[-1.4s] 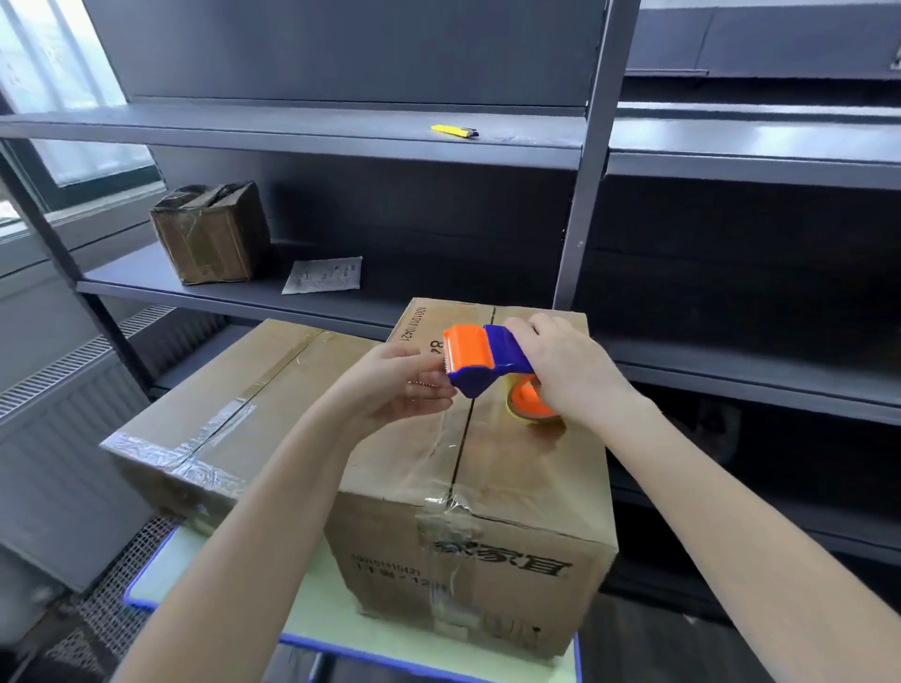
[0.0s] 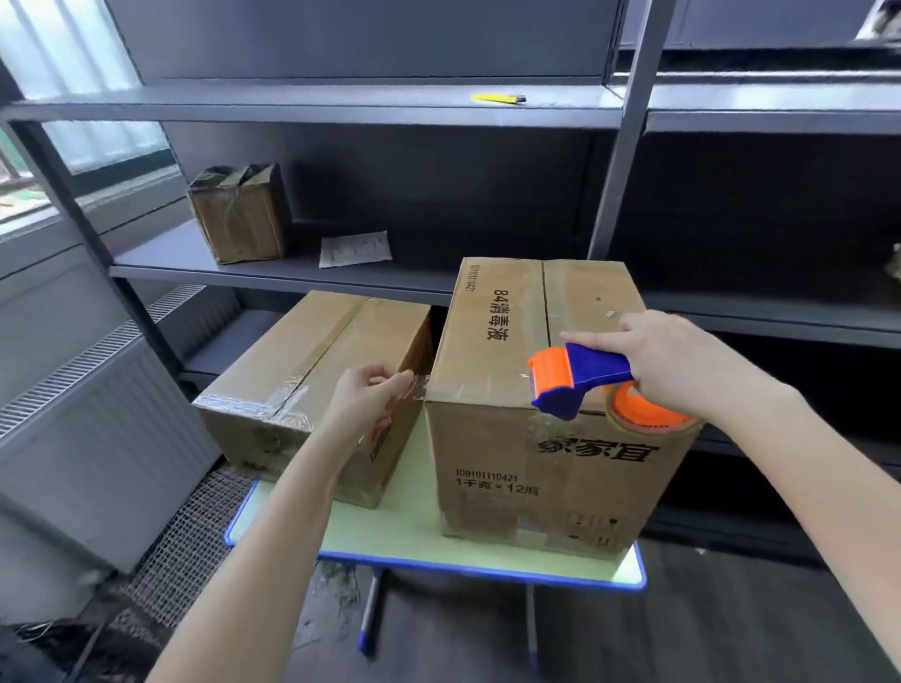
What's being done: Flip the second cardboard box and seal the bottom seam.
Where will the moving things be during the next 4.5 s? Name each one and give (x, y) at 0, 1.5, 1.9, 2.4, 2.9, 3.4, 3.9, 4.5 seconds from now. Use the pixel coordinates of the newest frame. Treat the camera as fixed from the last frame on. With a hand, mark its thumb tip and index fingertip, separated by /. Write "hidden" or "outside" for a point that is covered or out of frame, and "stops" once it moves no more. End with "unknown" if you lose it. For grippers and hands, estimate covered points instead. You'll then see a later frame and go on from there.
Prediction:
orange and blue tape dispenser: (605, 380) (601, 391) (612, 383) (621, 380) (675, 371) (679, 368) (684, 365) (664, 369)
left hand: (414, 374)/(404, 387) (436, 416)/(427, 443) (515, 425)/(496, 383) (516, 419)/(499, 392) (483, 415)/(481, 377) (487, 415)/(486, 376) (571, 419)/(536, 354) (594, 410)/(570, 375)
right hand: (608, 354)/(555, 307) (592, 351)/(543, 314) (609, 350)/(560, 311) (623, 336)/(561, 310) (673, 350)/(617, 305) (679, 356)/(623, 308) (677, 357)/(626, 303) (656, 343)/(609, 299)

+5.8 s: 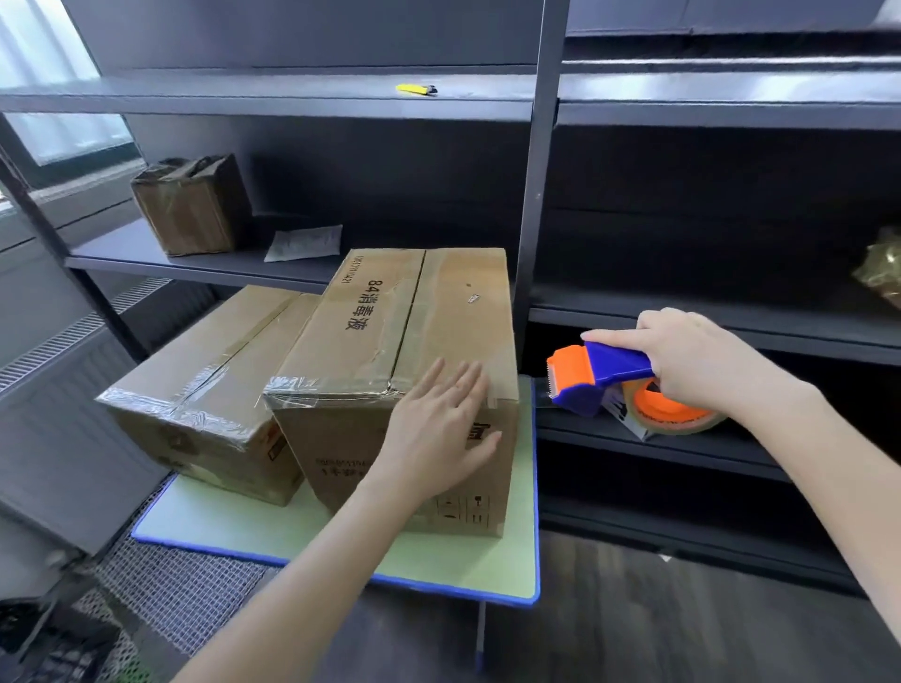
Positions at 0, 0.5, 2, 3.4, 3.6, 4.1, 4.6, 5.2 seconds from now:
orange and blue tape dispenser: (622, 380) (611, 390) (583, 357) (450, 333) stops
left hand: (498, 425)/(476, 374) (509, 415)/(497, 379) (494, 399)/(489, 388) (345, 416)/(365, 392) (339, 408)/(362, 376) (223, 390)/(239, 388) (259, 393)/(265, 420) (260, 403)/(248, 411)
right hand: (636, 352)/(573, 310) (629, 365)/(572, 317) (591, 372)/(597, 296) (406, 398)/(389, 368) (397, 420)/(386, 396) (318, 391)/(314, 380) (267, 385)/(261, 371) (270, 400)/(258, 369)

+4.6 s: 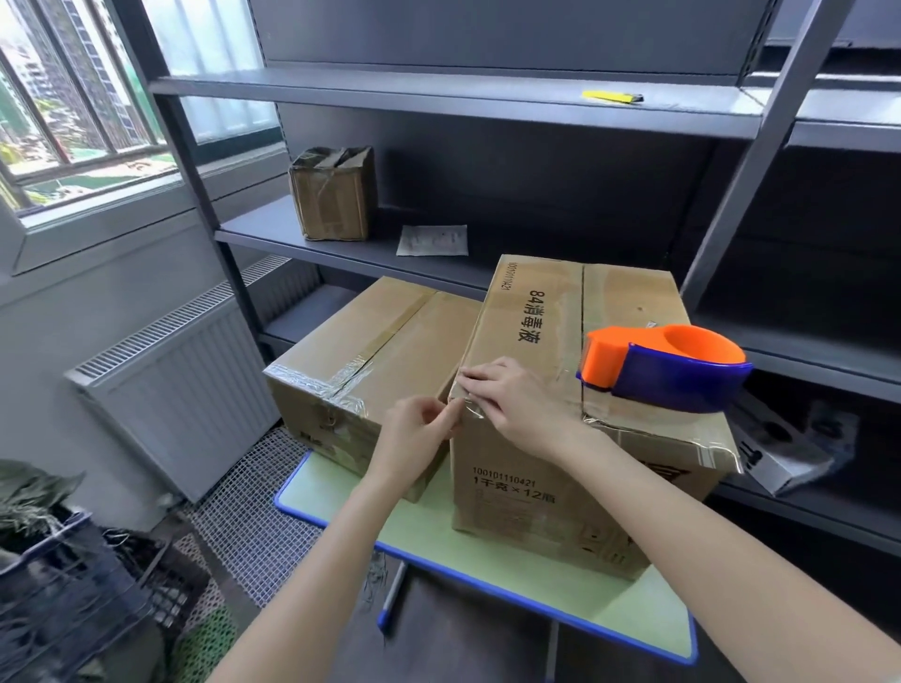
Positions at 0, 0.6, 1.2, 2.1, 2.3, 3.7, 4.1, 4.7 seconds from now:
left hand: (461, 398)/(462, 426) (448, 406)/(437, 412) (483, 402)/(493, 383) (619, 433)/(618, 406) (632, 435)/(628, 401) (744, 466)/(725, 430) (731, 452)/(735, 433) (617, 398)/(618, 399)
right hand: (470, 391)/(456, 374) (468, 406)/(453, 372) (522, 408)/(500, 368) (667, 444)/(622, 404) (672, 444)/(644, 399) (726, 439)/(762, 465) (735, 449)/(747, 455) (694, 465)/(746, 453)

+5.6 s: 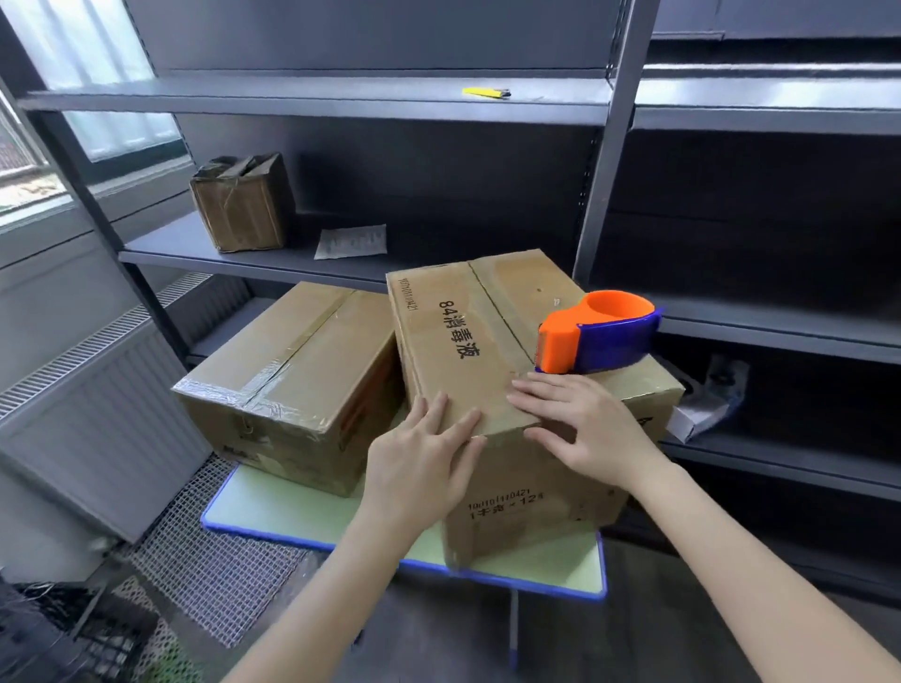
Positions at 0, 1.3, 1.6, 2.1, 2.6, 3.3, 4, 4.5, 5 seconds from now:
large cardboard box with Chinese print: (518, 401) (506, 439) (522, 443) (537, 441) (545, 439) (514, 420) stops
orange and blue tape dispenser: (597, 332) (597, 332) (597, 332) (597, 332) (597, 332) (597, 332) (472, 256) (508, 253) (561, 304)
left hand: (477, 441)/(472, 426) (472, 401)/(461, 360) (487, 427)/(470, 373) (429, 385)/(454, 359) (437, 390)/(442, 360) (523, 440)/(495, 393) (470, 273)/(450, 273) (481, 268)/(479, 278) (543, 323)/(559, 328)
right hand: (521, 430)/(503, 400) (514, 465)/(525, 397) (577, 472)/(539, 404) (560, 454)/(561, 383) (398, 480)/(431, 393) (617, 448)/(553, 405) (551, 358)/(541, 333) (550, 352)/(545, 329) (570, 328)/(558, 263)

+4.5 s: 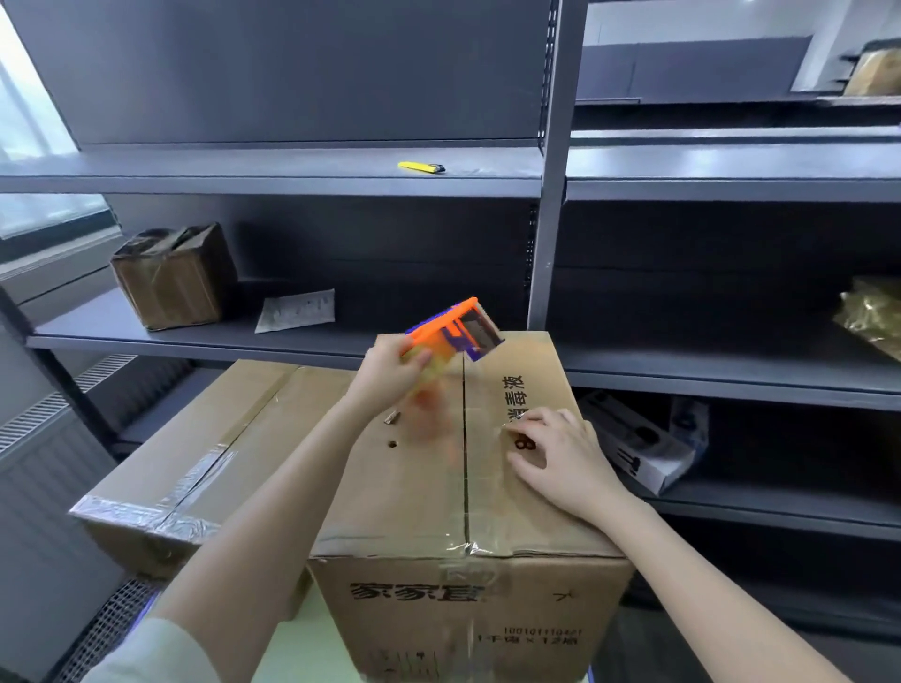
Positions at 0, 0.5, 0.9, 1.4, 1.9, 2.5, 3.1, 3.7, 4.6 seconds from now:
orange and blue tape dispenser: (448, 342) (504, 420) (503, 435) (457, 538) (439, 578) (485, 546) (486, 554) (497, 558) (504, 564)
left hand: (424, 351)/(422, 362) (489, 428)/(508, 429) (429, 380)/(444, 421) (372, 499)/(372, 506) (274, 544)/(267, 563) (253, 529)/(253, 543) (314, 542)/(314, 568) (311, 537)/(317, 561) (322, 545)/(310, 583)
right hand: (504, 445)/(497, 415) (521, 426)/(500, 361) (543, 442)/(509, 366) (491, 469)/(428, 418) (472, 488)/(391, 456) (512, 470)/(435, 440) (510, 481)/(440, 449) (509, 487)/(445, 443) (502, 487)/(441, 443)

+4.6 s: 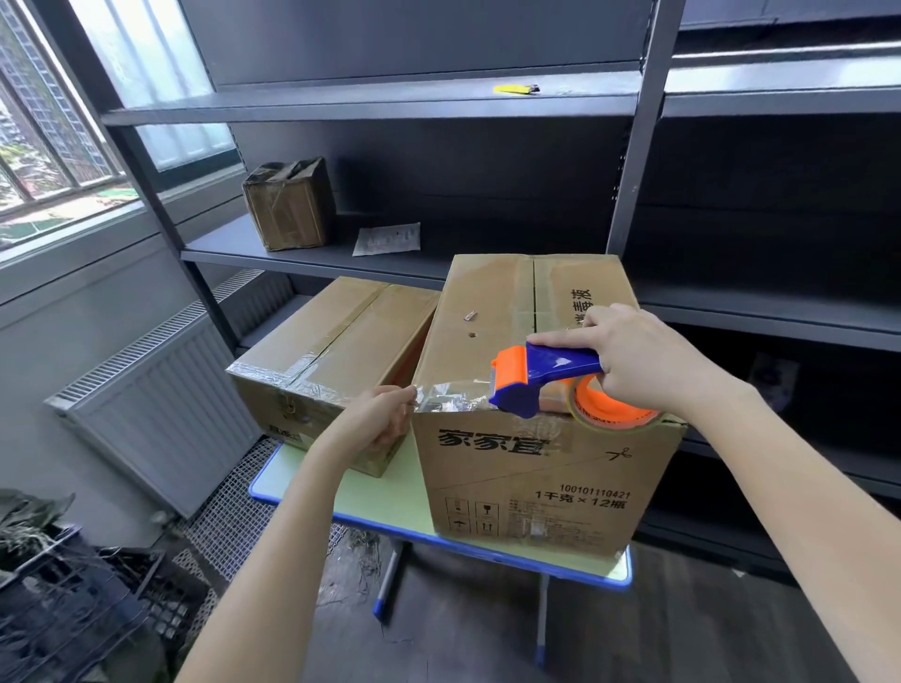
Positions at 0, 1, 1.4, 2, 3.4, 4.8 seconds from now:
large cardboard box with Chinese print: (538, 404) (539, 409) (521, 408) (519, 399) (497, 386) (509, 378)
orange and blue tape dispenser: (566, 379) (567, 381) (526, 378) (642, 390) (763, 408) (661, 332)
left hand: (418, 389)/(409, 411) (499, 424)/(473, 378) (475, 405)/(464, 376) (466, 414)/(461, 372) (520, 416)/(508, 364) (637, 419)/(618, 401)
right hand: (568, 350)/(521, 307) (568, 350)/(519, 310) (521, 347)/(481, 309) (658, 358)/(589, 325) (770, 397)/(706, 342) (653, 345)/(674, 296)

